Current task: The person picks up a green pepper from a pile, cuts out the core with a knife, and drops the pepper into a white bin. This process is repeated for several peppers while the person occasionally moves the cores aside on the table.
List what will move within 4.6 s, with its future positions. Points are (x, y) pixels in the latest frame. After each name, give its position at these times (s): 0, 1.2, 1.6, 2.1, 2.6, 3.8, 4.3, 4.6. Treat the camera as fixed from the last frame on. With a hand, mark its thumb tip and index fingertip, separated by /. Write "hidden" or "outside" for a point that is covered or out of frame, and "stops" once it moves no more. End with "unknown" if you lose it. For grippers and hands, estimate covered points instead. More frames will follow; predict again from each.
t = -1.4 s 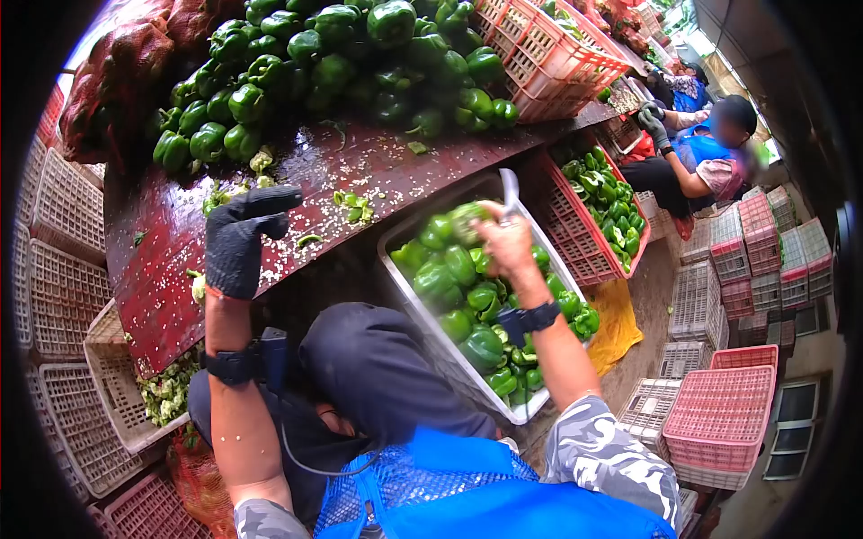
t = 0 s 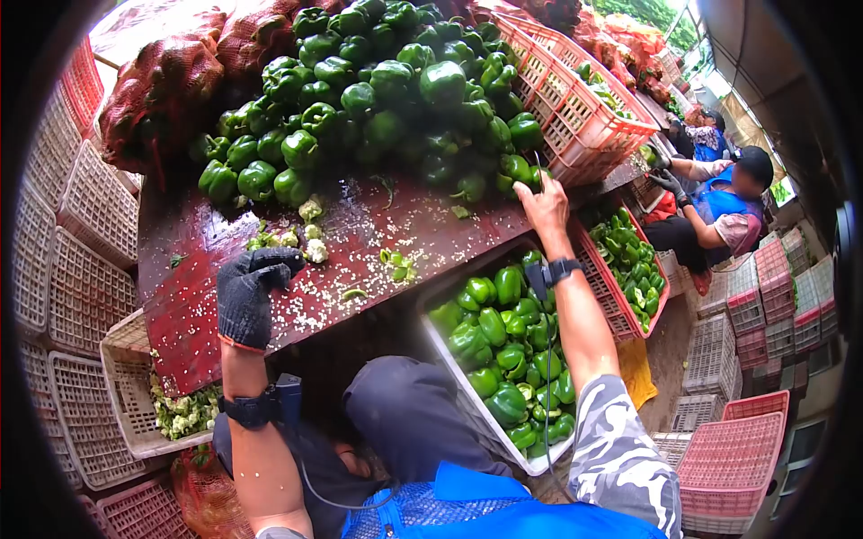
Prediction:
curved knife: (539, 170) (427, 192) (377, 213) hidden hidden (358, 184) (350, 203) (344, 218)
green pepper: (515, 172) (365, 222) (325, 244) (318, 262) (325, 251) (321, 260) (290, 253) (319, 258)
left hand: (280, 272)/(292, 256) (362, 261)/(357, 233) (330, 264)/(315, 235) (336, 275)/(331, 256) (335, 259)/(330, 254) (292, 242)/(303, 238) (248, 240)/(266, 227) (287, 247)/(287, 238)
right hand: (518, 186)/(542, 171) (388, 224)/(392, 197) (349, 259)/(358, 210) (336, 269)/(315, 247) (341, 259)/(334, 243) (341, 217)/(346, 199) (336, 221)/(324, 229) (331, 268)/(329, 252)

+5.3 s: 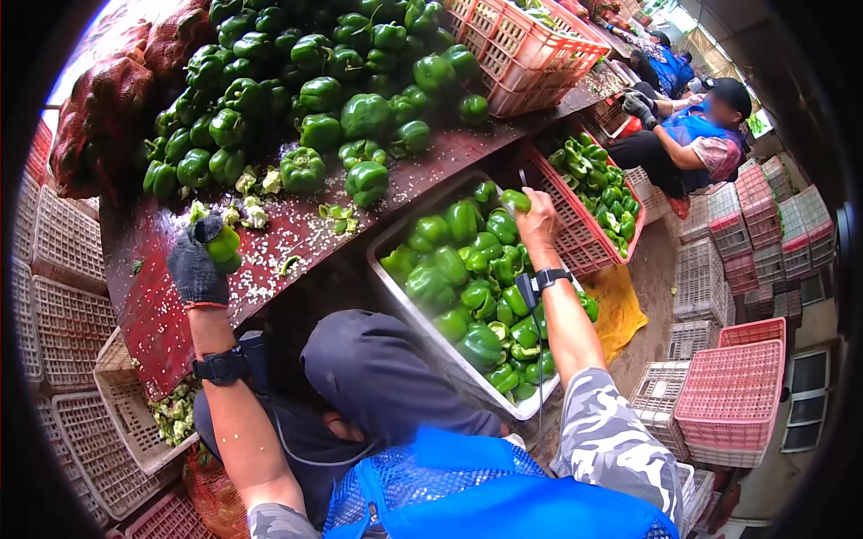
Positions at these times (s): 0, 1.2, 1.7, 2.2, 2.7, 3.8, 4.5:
curved knife: (523, 182) (323, 185) (529, 210) hidden hidden (308, 176) (270, 213)
green pepper: (222, 247) (301, 228) (482, 241) (492, 244) (485, 241) hidden hidden
green pepper: (365, 183) (365, 183) (365, 183) (365, 183) (365, 183) (296, 207) (282, 225)
left hand: (207, 226)/(209, 221) (295, 216)/(301, 189) (256, 241)/(262, 197) (245, 242)/(251, 199) (233, 232)/(240, 200) (306, 235)/(287, 187) (283, 237)/(285, 222)
right hand: (519, 204)/(526, 193) (307, 234)/(305, 224) (496, 238)/(494, 229) (492, 254)/(496, 234) (485, 246)/(496, 235) (287, 232)/(285, 209) (280, 258)/(263, 217)

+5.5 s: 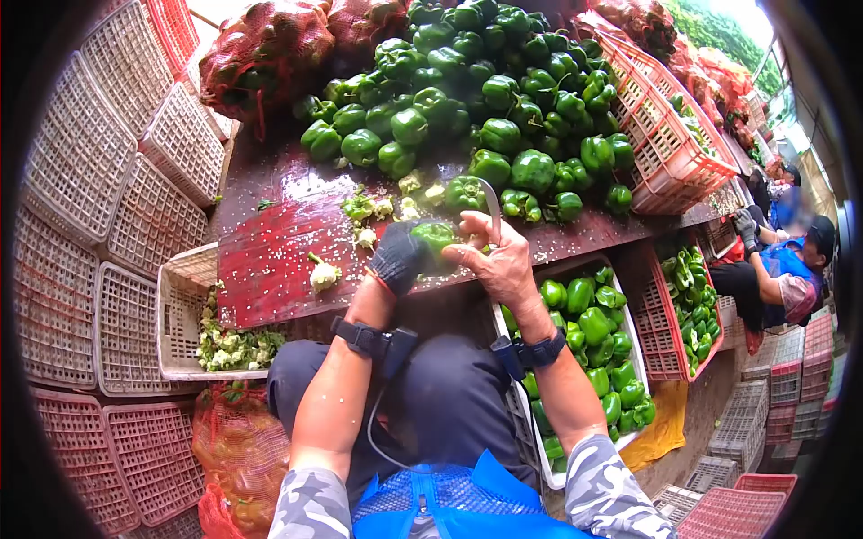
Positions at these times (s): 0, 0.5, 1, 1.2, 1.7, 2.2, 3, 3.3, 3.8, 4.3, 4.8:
curved knife: (491, 209) (450, 230) (475, 221) (454, 206) (466, 181) (466, 190) (459, 211) (473, 202) (458, 207) (442, 212) (455, 187)
green pepper: (434, 241) (427, 227) (427, 225) (426, 221) (432, 201) (431, 227) (422, 229) (423, 237) (414, 253) (422, 251) (412, 252)
left hand: (446, 256)/(450, 237) (432, 238)/(435, 216) (434, 234)/(435, 216) (432, 218)/(433, 199) (446, 223)/(431, 179) (427, 249)/(428, 215) (406, 238)/(405, 233) (406, 245)/(412, 243) (416, 246)/(430, 236) (419, 244)/(424, 238) (418, 244)/(420, 243)
right hand: (451, 248)/(465, 219) (450, 244)/(452, 279) (469, 237)/(461, 230) (440, 224)/(438, 191) (439, 222)/(444, 180) (441, 243)/(432, 211) (450, 239)/(454, 210) (447, 237)/(455, 204) (426, 251)/(414, 222) (423, 243)/(417, 223) (417, 226)/(418, 213)

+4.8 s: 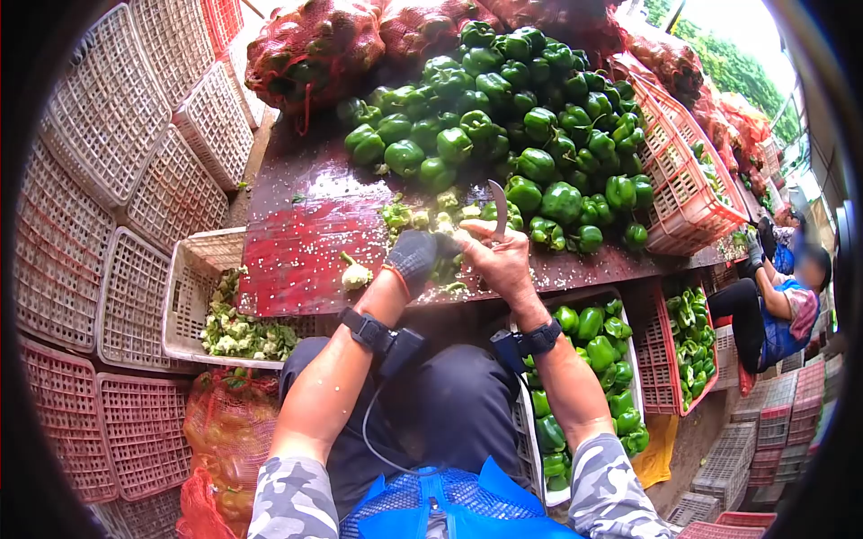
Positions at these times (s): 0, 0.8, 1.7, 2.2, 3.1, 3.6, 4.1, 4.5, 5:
curved knife: (499, 209) hidden (638, 379) (605, 384) (540, 260) (550, 337) (554, 393) (554, 385) (489, 290)
green pepper: (446, 264) (433, 240) (435, 247) (426, 244) (510, 272) (578, 387) (547, 399) (544, 398) hidden
left hand: (456, 258)/(457, 257) (422, 218)/(427, 224) (425, 239)/(434, 237) (410, 231)/(420, 229) (514, 269)/(522, 259) (438, 227)/(454, 212) (427, 225)/(442, 212) (355, 198)/(367, 182) (340, 215)/(352, 201)
right hand: (459, 240)/(461, 229) (485, 252)/(507, 250) (618, 388)/(627, 384) (591, 395)/(599, 389) (502, 279)/(510, 253) (584, 392)/(592, 374) (548, 408)/(555, 393) (544, 404)/(552, 388) (415, 229)/(421, 204)

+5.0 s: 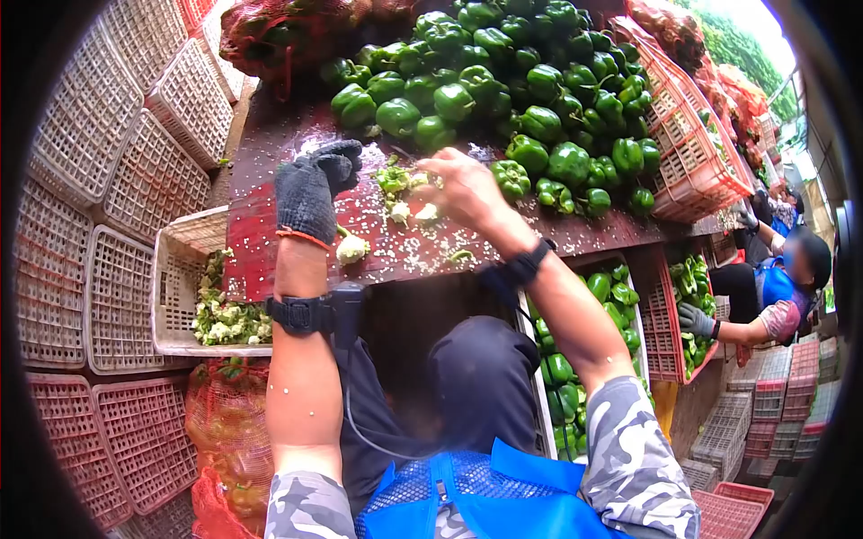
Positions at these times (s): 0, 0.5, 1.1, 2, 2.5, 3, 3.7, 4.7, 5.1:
curved knife: (498, 258) (398, 136) (456, 170) (457, 182) (562, 267) (568, 206) (528, 175) (501, 208) (507, 212)
green pepper: (508, 179) (508, 179) (508, 179) (508, 179) (508, 179) (508, 179) (498, 196) (465, 204) (475, 203)
pale pepper core: (418, 181) (394, 161) (425, 188) (417, 192) hidden hidden hidden hidden hidden
left hand: (332, 184)/(344, 166) (334, 166)/(347, 152) (416, 179)/(419, 176) (405, 169)/(398, 183) (378, 182)/(361, 179) (477, 193)/(481, 167) (478, 189)/(475, 152) (486, 210)/(481, 193) (489, 204)/(485, 199)
right hand: (416, 194)/(422, 166) (396, 171)/(398, 160) (431, 204)/(429, 186) (430, 208)/(431, 188) (564, 294)/(563, 282) (545, 233)/(558, 210) (503, 226)/(512, 172) (498, 222)/(491, 266) (501, 232)/(497, 279)

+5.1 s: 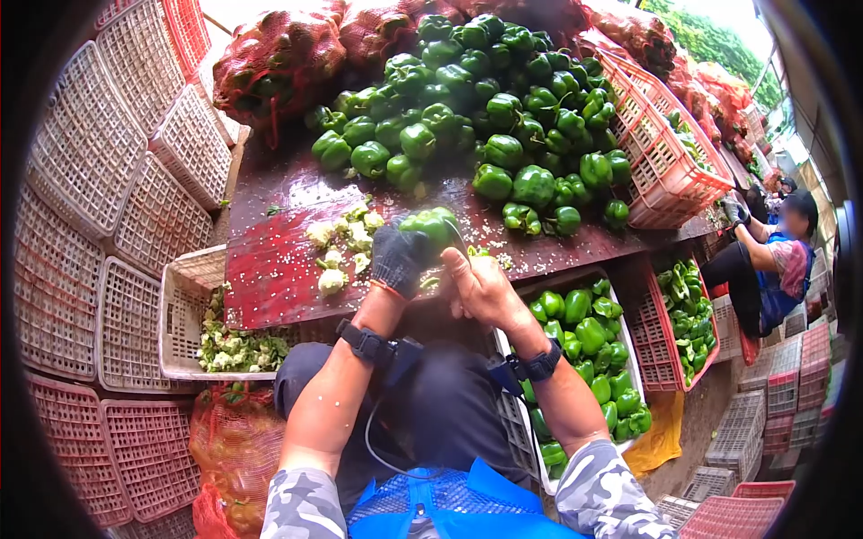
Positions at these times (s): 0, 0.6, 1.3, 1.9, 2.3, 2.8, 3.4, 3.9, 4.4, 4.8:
curved knife: (454, 237) (473, 224) (475, 226) (488, 231) (493, 235) (497, 240) (494, 233) (491, 233) (492, 248) (622, 325)
green pepper: (430, 232) (438, 236) (435, 237) (442, 249) (442, 254) (445, 261) (450, 268) (451, 273) (467, 285) (404, 255)
left hand: (440, 232)/(437, 228) (424, 248)/(426, 239) (450, 247)/(432, 217) (457, 259)/(445, 244) (449, 264)/(441, 248) (440, 268)/(443, 250) (435, 268)/(441, 256) (434, 258)/(426, 262) (430, 273)/(425, 273) (375, 261)/(380, 243)
right hand: (447, 255)/(452, 299) (460, 238)/(459, 211) (439, 249)/(443, 220) (444, 263)/(447, 234) (446, 267)/(448, 241) (451, 273)/(449, 245) (459, 273)/(451, 248) (463, 269)/(449, 255) (491, 265)/(461, 276) (598, 341)/(597, 335)

